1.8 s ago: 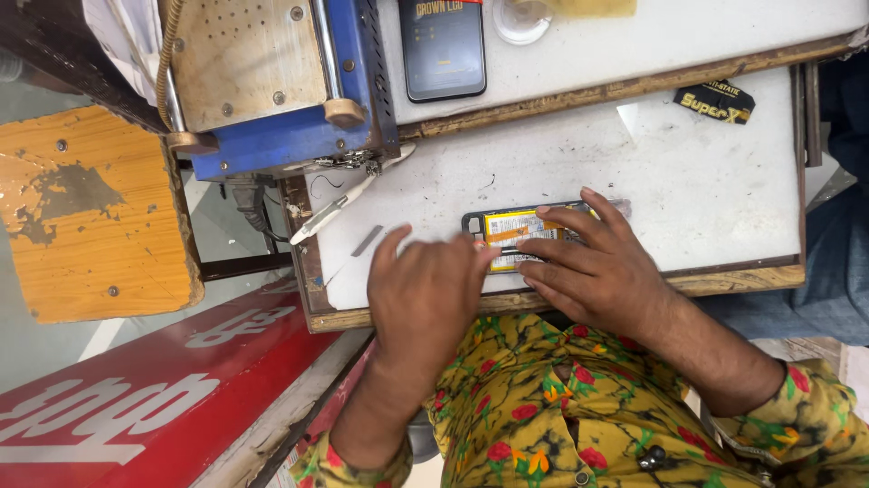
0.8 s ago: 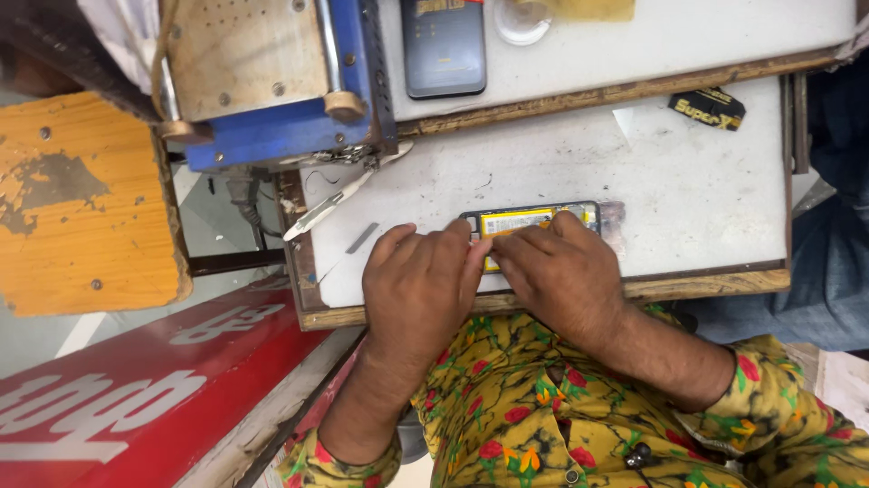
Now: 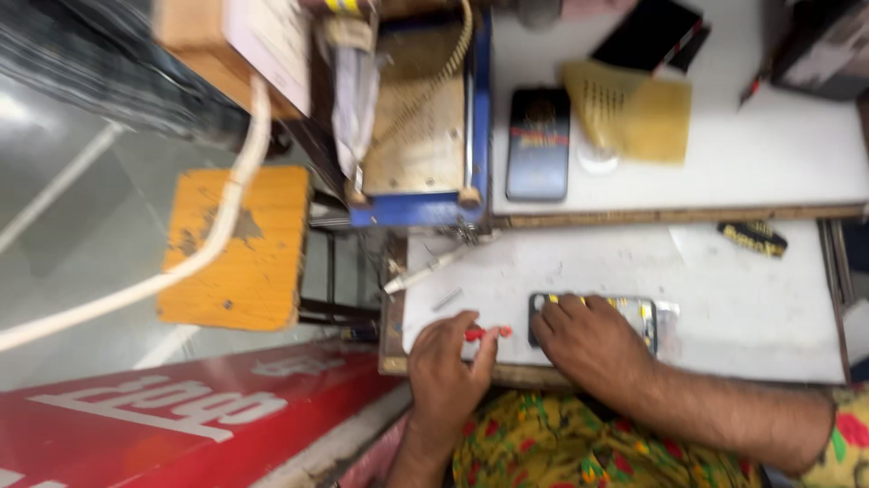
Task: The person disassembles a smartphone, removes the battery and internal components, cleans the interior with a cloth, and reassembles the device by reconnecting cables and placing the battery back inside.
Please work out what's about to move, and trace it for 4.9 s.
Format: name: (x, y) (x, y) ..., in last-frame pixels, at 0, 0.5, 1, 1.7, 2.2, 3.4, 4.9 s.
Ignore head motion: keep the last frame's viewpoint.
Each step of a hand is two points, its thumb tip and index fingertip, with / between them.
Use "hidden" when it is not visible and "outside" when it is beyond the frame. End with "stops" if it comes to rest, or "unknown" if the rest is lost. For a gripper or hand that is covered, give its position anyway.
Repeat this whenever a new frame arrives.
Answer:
opened smartphone with yellow-edged battery: (597, 314) (555, 262) (551, 254) (551, 254) (551, 258) (569, 251) (563, 253)
red precision screwdriver: (479, 333) (460, 286) (446, 279) (433, 278) (458, 281) (499, 260) (502, 281)
left hand: (494, 332)/(472, 313) (470, 287)/(448, 275) (459, 279)/(432, 265) (448, 275)/(420, 260) (472, 278)/(446, 258) (498, 274)/(498, 239) (510, 283)/(502, 262)
right hand: (560, 347)/(553, 327) (527, 282)/(519, 268) (552, 234)/(544, 229) (573, 235)/(568, 217) (564, 292)/(558, 277) (567, 282)/(567, 267) (637, 254)/(627, 235)

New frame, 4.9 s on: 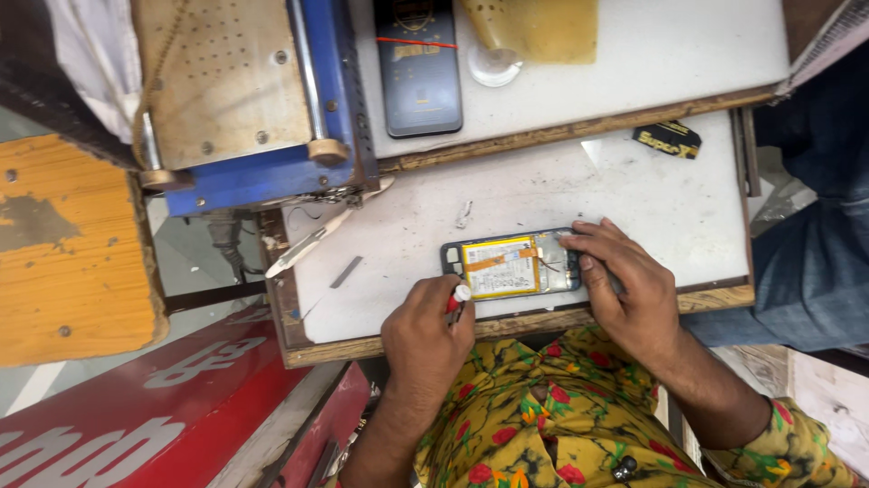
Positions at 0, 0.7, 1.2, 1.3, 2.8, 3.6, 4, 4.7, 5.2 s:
opened smartphone with yellow-edged battery: (511, 266) (507, 267) (509, 266) (509, 266) (511, 264) (506, 261) (509, 261) (510, 264) (492, 267)
red precision screwdriver: (458, 298) (388, 271) (378, 269) (387, 306) hidden hidden (442, 241) (425, 252) (408, 266)
left hand: (465, 300)/(455, 280) (402, 262)/(389, 256) (394, 281)/(379, 258) (407, 294)/(379, 276) (454, 256)/(440, 240) (441, 248)/(436, 227) (447, 246)/(441, 219) (437, 247)/(422, 224) (428, 262)/(392, 247)
right hand: (579, 258)/(568, 241) (585, 254)/(573, 236) (572, 270)/(557, 255) (538, 306)/(520, 289) (481, 308)/(480, 257) (483, 302)/(481, 253) (485, 302)/(481, 252) (487, 295)/(479, 255) (488, 245)/(489, 235)

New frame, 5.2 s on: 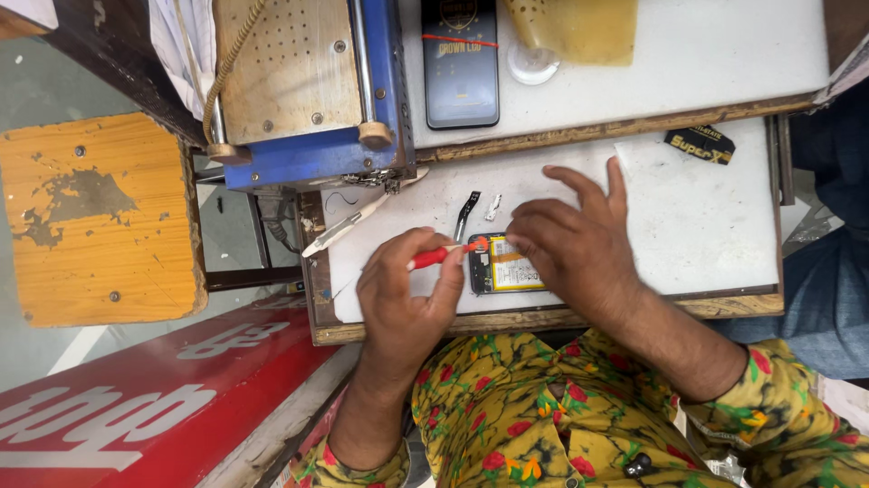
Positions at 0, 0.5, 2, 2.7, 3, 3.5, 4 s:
opened smartphone with yellow-edged battery: (519, 264) (519, 264) (533, 258) stops
red precision screwdriver: (441, 253) (444, 303) hidden hidden (476, 297) (454, 299) hidden
left hand: (459, 253)/(428, 234) (455, 301)/(435, 280) (474, 314)/(477, 294) (481, 315)/(484, 291) (479, 302)/(463, 276) (466, 299)/(448, 276) (479, 315)/(481, 287)
right hand: (516, 241)/(519, 232) (542, 246)/(524, 224) (519, 322)/(508, 295) (521, 320)/(511, 294) (520, 321)/(511, 296) (513, 310)/(503, 290) (514, 305)/(505, 286)

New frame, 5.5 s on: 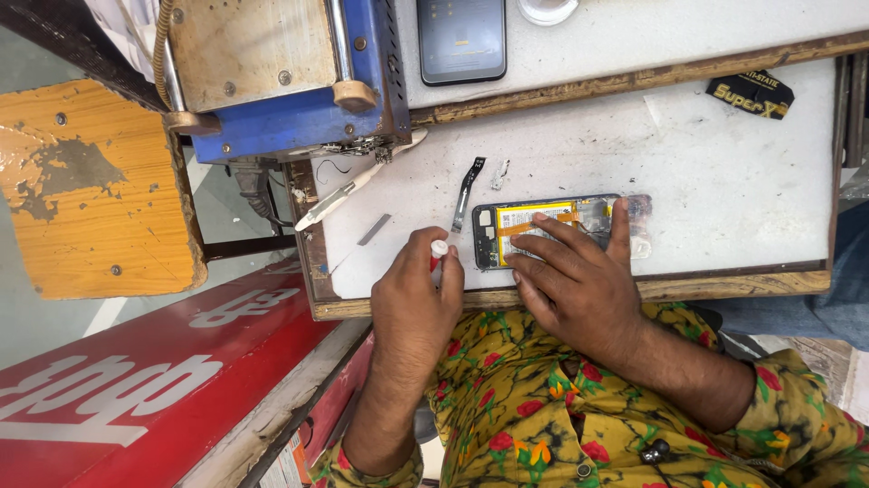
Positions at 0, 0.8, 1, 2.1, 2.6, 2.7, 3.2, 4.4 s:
red precision screwdriver: (437, 256) (443, 278) (444, 275) hidden (412, 231) (421, 222) (454, 224) (458, 212)
black speaker cover module: (485, 237) (485, 237) (485, 237) (485, 237) (485, 237) (485, 237) (484, 231) (484, 214)
left hand: (454, 251)/(442, 233) (468, 275)/(436, 257) (471, 272)/(439, 256) (479, 280)/(478, 262) (434, 255)/(440, 221) (441, 251)/(445, 224) (490, 253)/(469, 246) (481, 244)/(472, 246)

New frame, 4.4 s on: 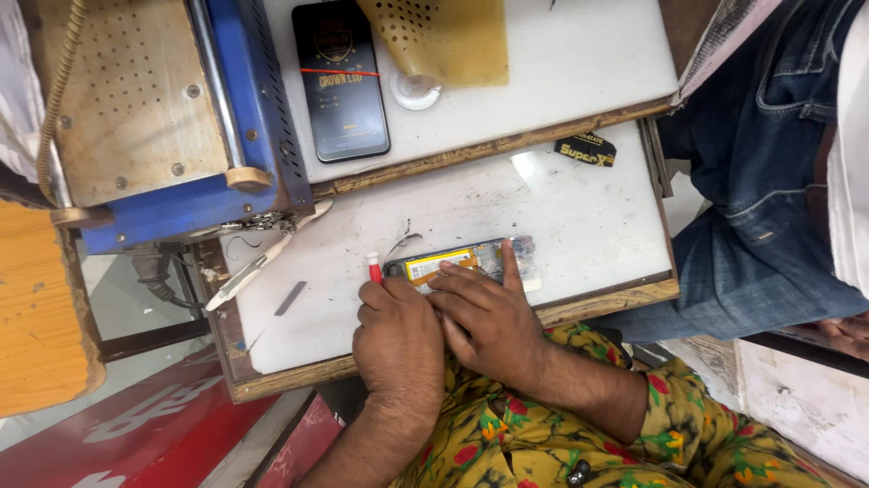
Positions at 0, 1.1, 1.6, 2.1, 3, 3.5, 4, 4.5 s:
opened smartphone with yellow-edged battery: (445, 268) (454, 275) (455, 270) (451, 271) (455, 273) (474, 274) (469, 264) (402, 265)
black speaker cover module: (395, 272) (384, 285) (387, 277) (355, 256) (355, 249) stops
silver-backed display panel: (525, 263) (525, 263) (525, 263) (525, 263) (525, 263) (525, 263) (525, 263) (459, 293)
left hand: (400, 300)/(392, 303) (391, 296)/(379, 298) (390, 294)/(384, 296) (353, 272)/(339, 276) (398, 306)/(379, 268) (447, 318)/(442, 255) (446, 329)/(395, 252) (399, 341)/(333, 270)
right hand: (446, 316)/(434, 296) (452, 319)/(438, 302) (448, 311)/(440, 294) (446, 316)/(436, 302) (638, 295)/(627, 281) (599, 278)/(583, 265) (512, 305)/(519, 218) (487, 303)/(448, 267)

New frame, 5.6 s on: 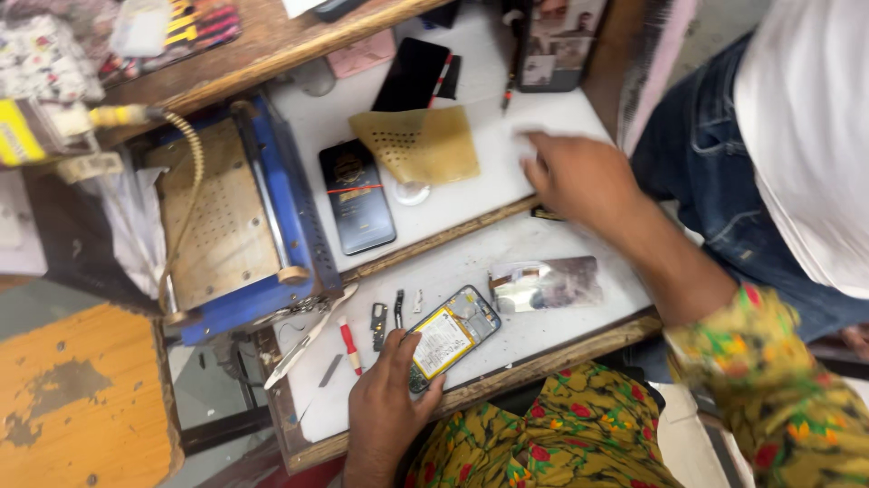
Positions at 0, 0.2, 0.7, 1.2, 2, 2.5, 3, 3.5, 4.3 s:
opened smartphone with yellow-edged battery: (448, 336) (450, 340) (452, 337) (460, 360) (583, 445) (585, 403) (535, 364) (565, 350) (515, 314)
left hand: (439, 378)/(410, 332) (441, 383)/(411, 337) (463, 387)/(410, 357) (428, 415)/(462, 368) outside/(530, 471) (498, 377)/(488, 359) (493, 357)/(480, 336) (435, 397)/(422, 363) (361, 242)/(328, 203)
right hand: (525, 174)/(524, 138) (536, 287)/(531, 259) (526, 360)/(522, 324) (507, 351)/(490, 308) (602, 462)/(575, 434) (585, 416)/(568, 398) (567, 371)/(540, 350) (565, 337)/(521, 318) (544, 285)/(494, 293)

